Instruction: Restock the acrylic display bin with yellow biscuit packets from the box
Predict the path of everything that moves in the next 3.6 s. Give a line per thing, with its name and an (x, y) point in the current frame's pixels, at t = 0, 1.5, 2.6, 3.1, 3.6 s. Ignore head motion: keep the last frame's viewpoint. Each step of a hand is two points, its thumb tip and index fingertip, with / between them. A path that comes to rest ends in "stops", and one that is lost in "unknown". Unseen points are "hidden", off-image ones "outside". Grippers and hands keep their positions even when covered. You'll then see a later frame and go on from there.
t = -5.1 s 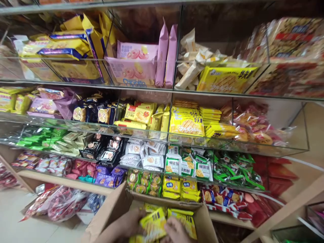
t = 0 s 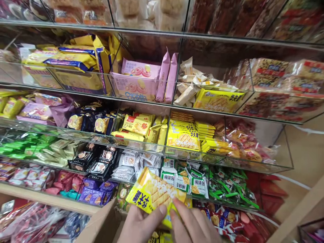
stack of yellow biscuit packets: hidden hidden hidden (147, 237) outside

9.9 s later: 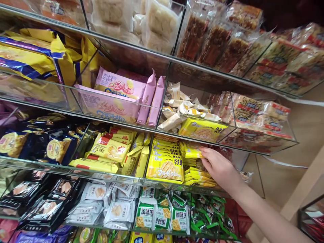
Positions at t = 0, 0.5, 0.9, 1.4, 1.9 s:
stack of yellow biscuit packets: (191, 150) (186, 152) (187, 155) (192, 157) (192, 157)
yellow biscuit packets: hidden hidden hidden outside (178, 221)
right hand: (204, 159)/(199, 155) (199, 150)/(196, 154) (198, 150)/(196, 153) outside/(186, 208) outside

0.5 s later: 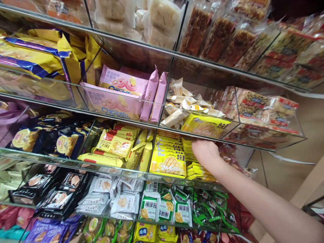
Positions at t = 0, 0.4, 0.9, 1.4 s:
stack of yellow biscuit packets: (188, 149) (189, 152) (195, 153) (195, 153)
yellow biscuit packets: hidden hidden outside (181, 213)
right hand: (201, 147)/(198, 151) (201, 147)/(199, 150) (188, 240)/(188, 202) outside/(173, 238)

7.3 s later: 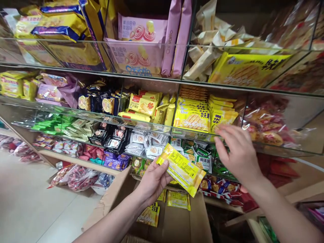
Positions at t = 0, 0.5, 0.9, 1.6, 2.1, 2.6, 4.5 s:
yellow biscuit packet: (181, 169) (185, 186) (193, 161) (223, 117) (216, 123) (216, 121) (222, 124)
yellow biscuit packet: (149, 214) (149, 214) (149, 214) (149, 214) (149, 214) (149, 214) (166, 198)
left hand: (169, 162)/(172, 158) (185, 170)/(190, 174) (192, 162)/(189, 157) (202, 115)/(205, 107) (217, 111)/(214, 114) (215, 111)/(217, 109) (159, 199)/(161, 188)
right hand: (212, 143)/(211, 133) (200, 177)/(191, 175) (201, 166)/(195, 162) (232, 114)/(237, 104) (230, 118)/(229, 116) (230, 118)/(228, 113) (181, 196)/(183, 205)

